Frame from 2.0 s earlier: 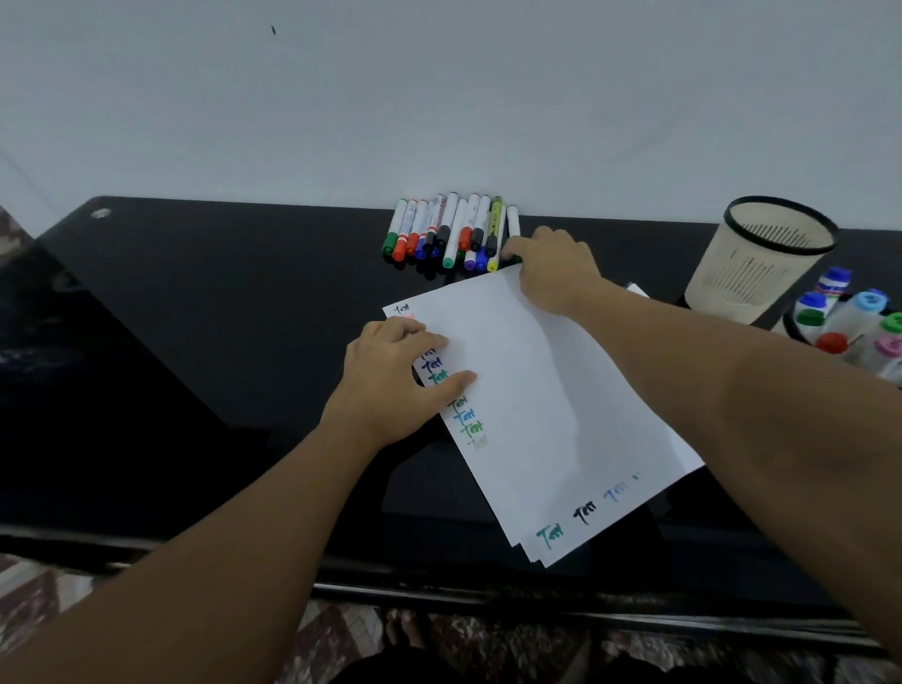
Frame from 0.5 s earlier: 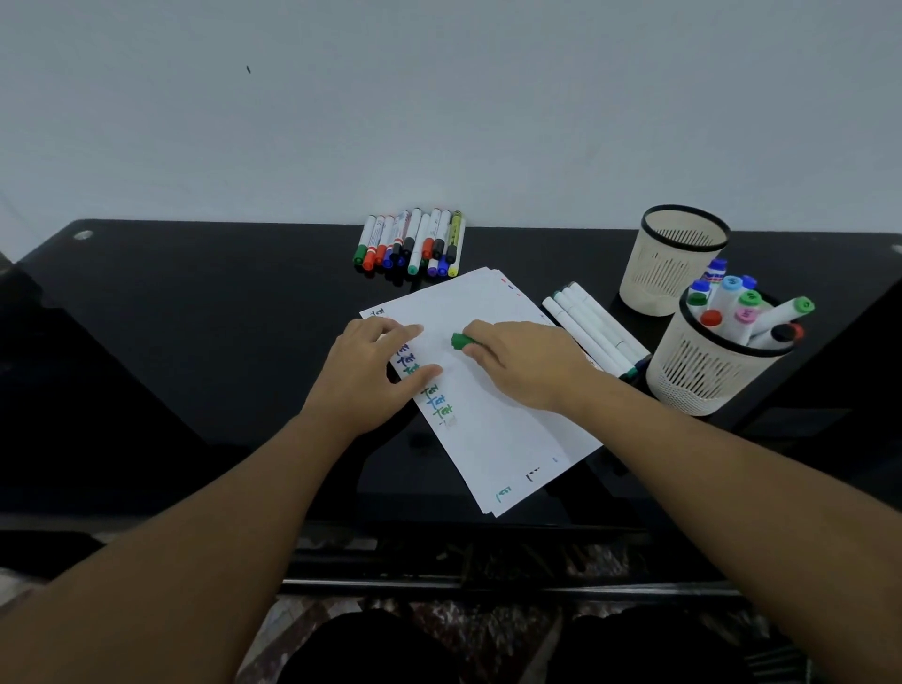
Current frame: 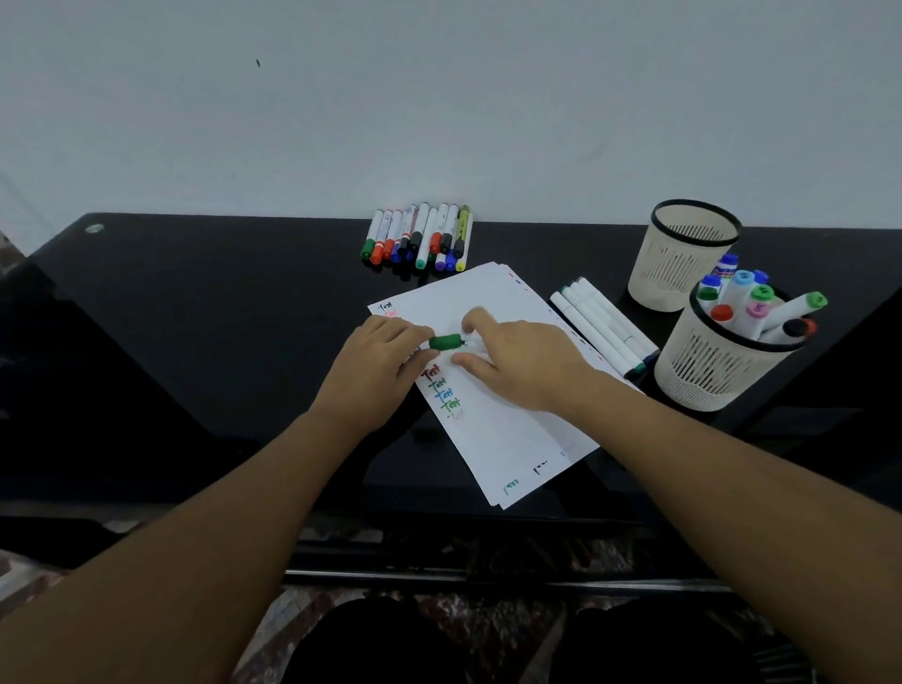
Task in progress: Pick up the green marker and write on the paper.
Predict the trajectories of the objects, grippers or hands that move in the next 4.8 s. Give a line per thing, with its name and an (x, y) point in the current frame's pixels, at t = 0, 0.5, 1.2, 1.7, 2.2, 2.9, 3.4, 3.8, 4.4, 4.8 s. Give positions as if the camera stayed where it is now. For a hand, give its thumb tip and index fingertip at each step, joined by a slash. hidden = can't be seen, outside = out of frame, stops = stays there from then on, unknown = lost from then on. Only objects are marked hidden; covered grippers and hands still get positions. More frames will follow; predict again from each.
white marker with green ends: (468, 343) (499, 369) (521, 389) (503, 396) (512, 395) (511, 393) (518, 391) (531, 390) (527, 380) (526, 357)
green marker cap: (445, 341) (424, 340) (429, 346) (429, 346) (429, 346) (429, 346) (429, 346) (429, 346) (432, 341) (449, 342)
left hand: (428, 351)/(425, 335) (431, 375)/(445, 329) (434, 383)/(444, 361) (433, 383)/(443, 359) (434, 384)/(445, 360) (433, 382)/(444, 359) (435, 383)/(444, 361) (438, 379)/(418, 346) (428, 349)/(436, 332) (441, 351)/(449, 333)
right hand: (459, 345)/(472, 331) (510, 388)/(489, 352) (478, 388)/(480, 396) (466, 400)/(477, 431) (479, 400)/(491, 435) (479, 395)/(501, 440) (486, 393)/(511, 444) (500, 377)/(495, 373) (519, 362)/(519, 322) (532, 361)/(518, 348)

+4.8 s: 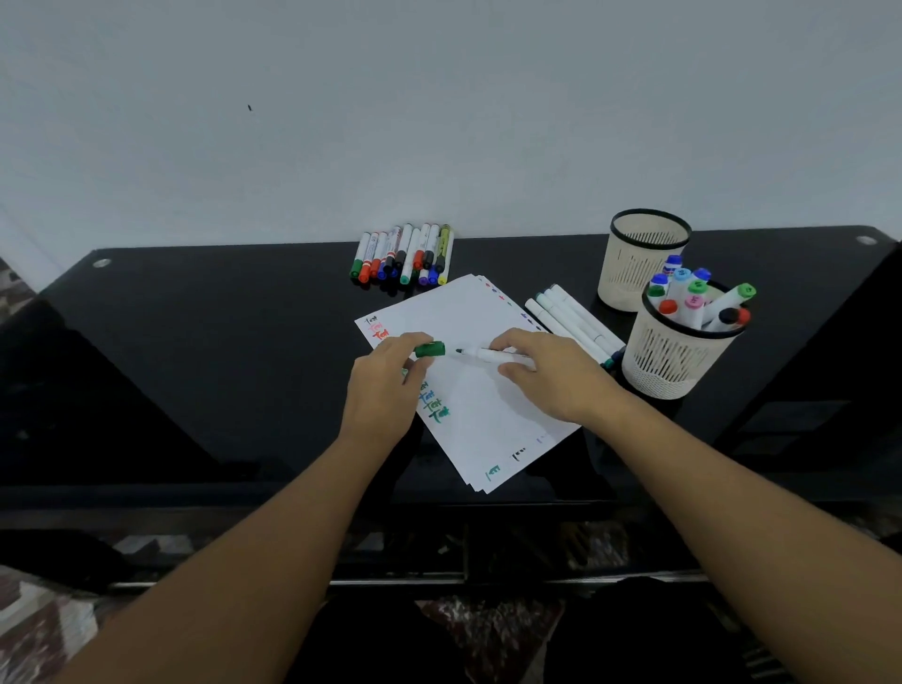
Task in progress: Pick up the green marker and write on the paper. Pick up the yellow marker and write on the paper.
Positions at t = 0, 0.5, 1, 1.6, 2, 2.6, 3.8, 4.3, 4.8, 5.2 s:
white marker with green ends: (500, 358) (482, 365) (496, 349) (529, 342) (598, 210) (728, 232) hidden (682, 276) stops
green marker cap: (430, 348) (449, 360) (488, 344) (543, 284) (603, 171) (748, 201) hidden (687, 263) stops
left hand: (423, 357)/(430, 340) (440, 369)/(441, 340) (447, 370)/(430, 335) (452, 375)/(437, 355) (452, 377)/(437, 357) (451, 378)/(437, 356) (450, 373)/(440, 356) (413, 353)/(403, 334) stops
right hand: (505, 361)/(493, 350) (473, 363)/(469, 340) (498, 353)/(464, 322) (531, 331)/(502, 314) (586, 219)/(585, 244) (699, 236)/(711, 248) (629, 217)/(635, 227) (478, 306)/(468, 296) (468, 269)/(433, 259) (454, 262)/(439, 259)

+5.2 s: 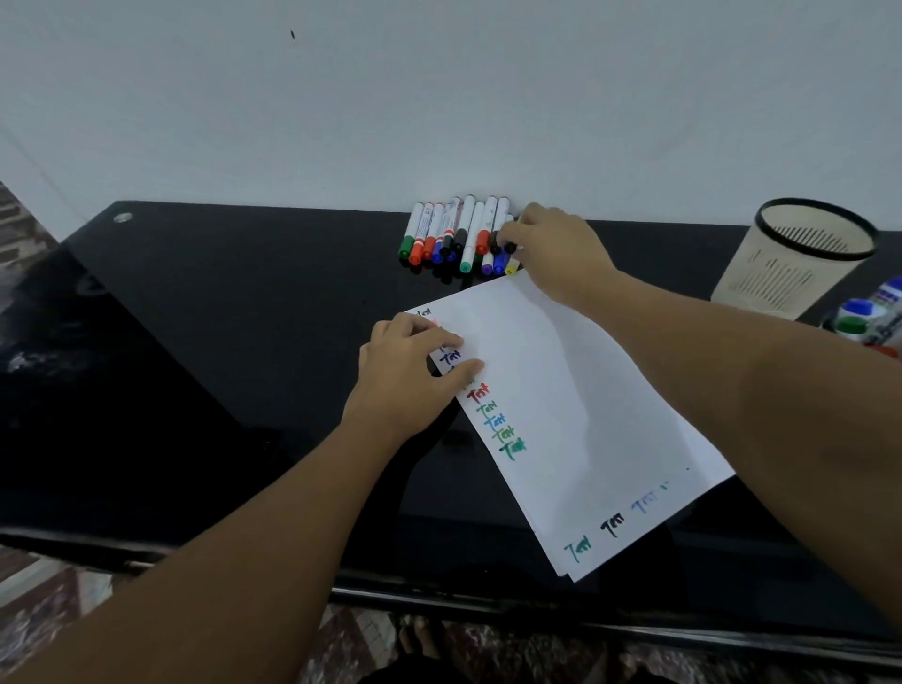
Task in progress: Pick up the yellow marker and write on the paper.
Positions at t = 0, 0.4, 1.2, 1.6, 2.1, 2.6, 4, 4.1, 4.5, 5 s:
yellow marker with black ends: (509, 233) (510, 268) (512, 360) (511, 361) (508, 363) (598, 407) (601, 450) (601, 449) (610, 450) (609, 447)
black marker cap: hidden hidden (497, 361) (497, 362) (494, 362) (471, 359) (468, 376) stops
left hand: (475, 357)/(460, 335) (473, 356)/(457, 335) (476, 368)/(472, 325) (480, 370)/(481, 341) (476, 368)/(478, 345) (468, 369)/(459, 328) (494, 412)/(492, 376) stops
right hand: (529, 248)/(509, 243) (527, 240)/(502, 215) (509, 357)/(506, 352) (501, 360)/(511, 356) (503, 362)/(521, 365) (597, 362)/(552, 361) (545, 455)/(543, 459) (545, 458)/(542, 459) (554, 456)/(554, 464) (557, 453)/(555, 452)

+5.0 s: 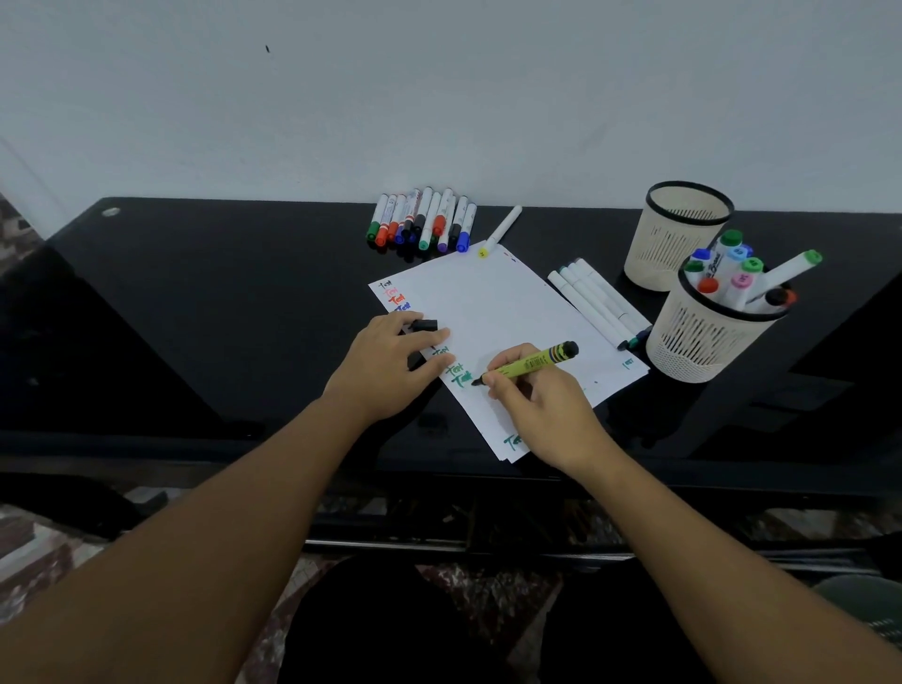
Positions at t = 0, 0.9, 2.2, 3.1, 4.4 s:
yellow marker with black ends: (527, 365) (533, 363) (539, 364) (489, 332) (467, 329)
left hand: (445, 353)/(444, 330) (446, 353)/(445, 330) (418, 343)/(436, 325) (419, 337)/(424, 320) (436, 348)/(418, 270)
right hand: (489, 374)/(488, 374) (497, 369)/(495, 373) (517, 376)/(501, 334) (489, 333)/(478, 323) (466, 335)/(440, 299)

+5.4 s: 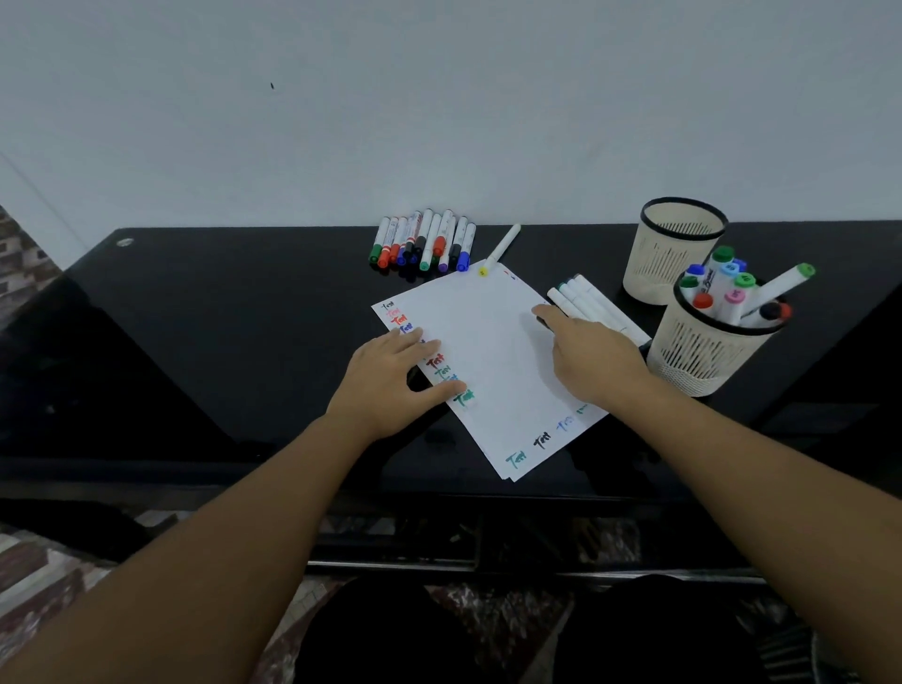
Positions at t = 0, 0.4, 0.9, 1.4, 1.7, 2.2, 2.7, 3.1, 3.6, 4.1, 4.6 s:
yellow marker with black ends: (548, 326) (553, 307) (567, 320) (570, 308) (576, 313) (587, 321) (598, 330) stops
black marker cap: (543, 320) (549, 301) (553, 309) (563, 302) hidden hidden hidden (569, 300) stops
slim white marker with yellow ends: (500, 250) (500, 250) (500, 250) (500, 250) (500, 250) (501, 250) (445, 279) (503, 346) (526, 365) (530, 356) (543, 385)
white marker cap with yellow tip: (488, 267) (488, 267) (488, 267) (488, 267) (488, 267) (489, 271) (439, 276) (436, 347) (431, 361) stops
left hand: (458, 381)/(436, 342) (455, 377)/(439, 344) (456, 380)/(442, 344) (455, 374)/(443, 340) (446, 356)/(430, 327) (445, 355)/(431, 327) (438, 346)/(417, 309) (436, 359)/(432, 329) (427, 368)/(422, 347) (448, 379)/(457, 359) (451, 382)/(456, 360)
right hand: (569, 339)/(539, 302) (575, 325)/(552, 285) (571, 314)/(581, 295) (571, 307)/(578, 293) (527, 286)/(514, 265) (510, 272)/(488, 262) (451, 279)/(446, 268) (448, 346)/(440, 338) (518, 337)/(493, 345) (515, 350)/(501, 346) (492, 386)/(499, 392)

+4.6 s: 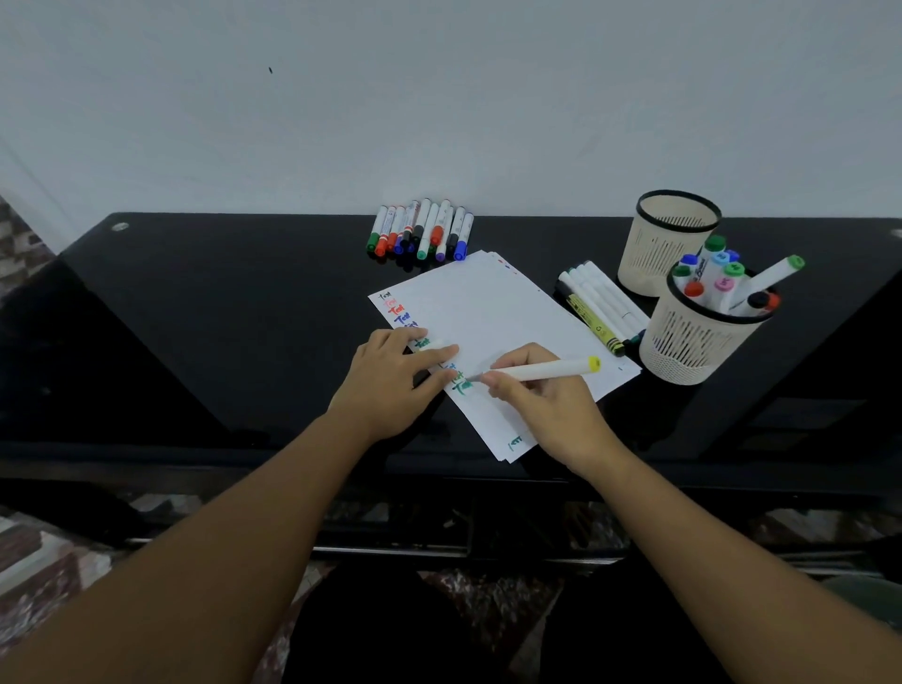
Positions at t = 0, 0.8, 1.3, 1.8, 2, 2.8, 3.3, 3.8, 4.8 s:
slim white marker with yellow ends: (537, 371) (528, 373) (525, 376) (532, 375) (532, 374) (534, 371) (533, 373) (520, 360) (483, 353)
left hand: (447, 368)/(452, 347) (446, 367)/(451, 346) (445, 367)/(451, 347) (447, 368)/(452, 347) (447, 368)/(452, 347) (446, 367)/(452, 346) (436, 357)/(425, 311) (427, 357)/(430, 341) (426, 359)/(432, 340)
right hand: (486, 371)/(493, 378) (487, 376)/(488, 383) (482, 380)/(485, 388) (491, 377)/(495, 387) (492, 376)/(496, 383) (495, 372)/(498, 380) (496, 373)/(502, 384) (512, 388)/(503, 318) (472, 353)/(463, 337)

